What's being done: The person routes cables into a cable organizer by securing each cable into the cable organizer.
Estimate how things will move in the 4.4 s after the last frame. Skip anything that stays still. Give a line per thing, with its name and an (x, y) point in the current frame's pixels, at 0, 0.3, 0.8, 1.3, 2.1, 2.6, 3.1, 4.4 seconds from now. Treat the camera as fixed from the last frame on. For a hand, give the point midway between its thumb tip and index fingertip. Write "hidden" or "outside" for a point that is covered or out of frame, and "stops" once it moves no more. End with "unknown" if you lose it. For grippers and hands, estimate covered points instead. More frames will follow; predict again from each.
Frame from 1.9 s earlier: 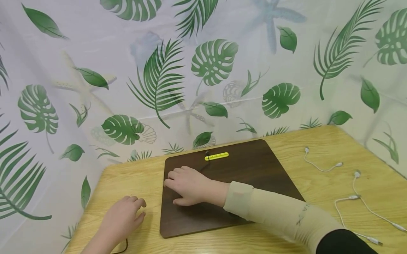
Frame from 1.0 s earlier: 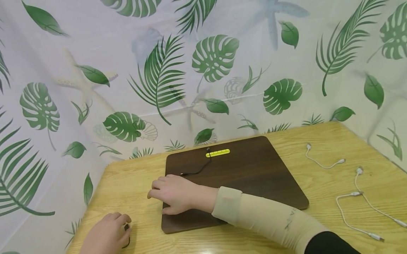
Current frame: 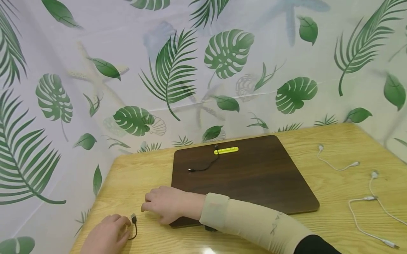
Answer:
short black USB cable: (132, 238) (132, 238) (132, 241) (134, 242) (141, 241) (146, 240) (147, 235) (170, 217)
left hand: (144, 222) (145, 225) (143, 235) (144, 235) (148, 235) (153, 234) (156, 230) (176, 214)
right hand: (162, 207) (161, 212) (157, 220) (160, 221) (168, 222) (173, 220) (171, 211) (192, 196)

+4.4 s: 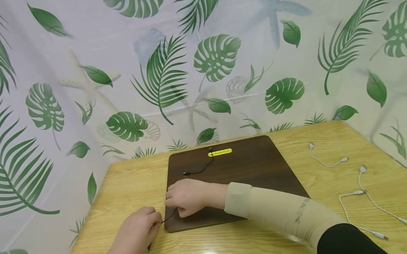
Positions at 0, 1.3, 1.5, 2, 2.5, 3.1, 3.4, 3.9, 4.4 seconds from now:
short black USB cable: (165, 221) (189, 205) (192, 203) (198, 199) (202, 196) (207, 190) (208, 188) (210, 184) (211, 180)
left hand: (171, 218) (188, 203) (191, 200) (198, 194) (201, 192) (206, 190) (207, 187) (208, 185) (210, 183)
right hand: (188, 199) (209, 191) (212, 189) (218, 186) (222, 181) (226, 175) (227, 172) (228, 168) (227, 165)

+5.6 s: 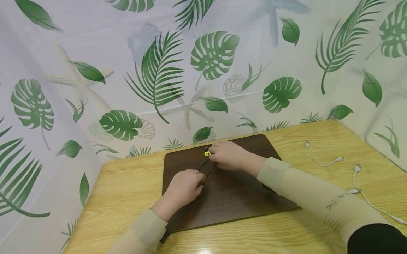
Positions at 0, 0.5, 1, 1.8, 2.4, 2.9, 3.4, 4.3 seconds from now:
short black USB cable: (209, 174) (209, 166) (210, 161) stops
left hand: (208, 180) (208, 174) (211, 172) (210, 171) (211, 171) (212, 170) (213, 169) (210, 164)
right hand: (221, 157) (218, 153) (217, 150) stops

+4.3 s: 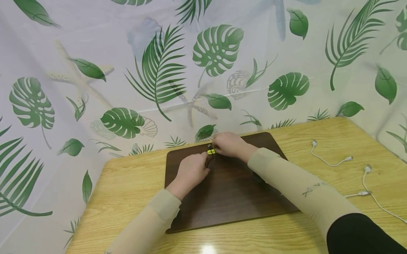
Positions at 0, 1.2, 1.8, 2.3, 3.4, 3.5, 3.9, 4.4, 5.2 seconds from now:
left hand: (213, 163) (210, 167) (207, 168) (205, 168) (196, 168) (196, 169) (194, 168) (194, 164) (218, 156)
right hand: (221, 147) (223, 148) (223, 147) (224, 148) (227, 149) (228, 150) (233, 151) (248, 151) (272, 148)

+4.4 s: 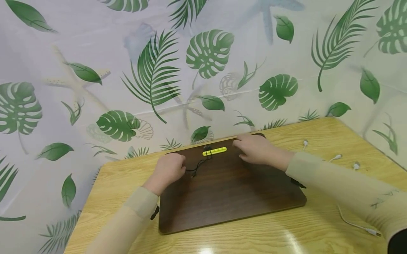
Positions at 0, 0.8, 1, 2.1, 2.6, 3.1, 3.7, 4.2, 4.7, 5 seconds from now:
short white USB cable: (320, 160) (320, 160) (320, 160) (320, 160) (320, 160) (320, 160) (320, 160) (320, 160) (320, 160) (305, 148)
left hand: (189, 164) (213, 156) (216, 157) (240, 163) (250, 165) (262, 166) (273, 167) (279, 167) (286, 168) (289, 167)
right hand: (242, 149) (265, 146) (269, 146) (300, 151) (312, 154) (319, 156) (324, 157) (326, 159) stops

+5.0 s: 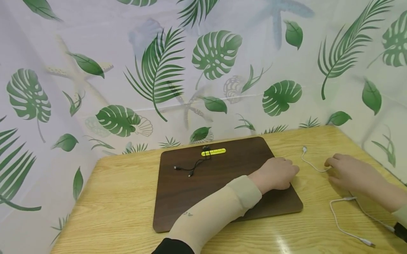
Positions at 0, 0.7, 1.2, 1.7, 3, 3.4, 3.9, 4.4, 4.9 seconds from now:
short white USB cable: (317, 169) (317, 169) (316, 168) (316, 168) (312, 173) (310, 174) (308, 176) (310, 177) (309, 173)
left hand: (288, 174) (296, 171) (298, 166) (302, 164) (300, 169) (298, 170) (297, 173) (298, 174) (295, 167)
right hand: (323, 169) (322, 169) (320, 168) (317, 168) (316, 174) (316, 174) (315, 176) (319, 176) (318, 172)

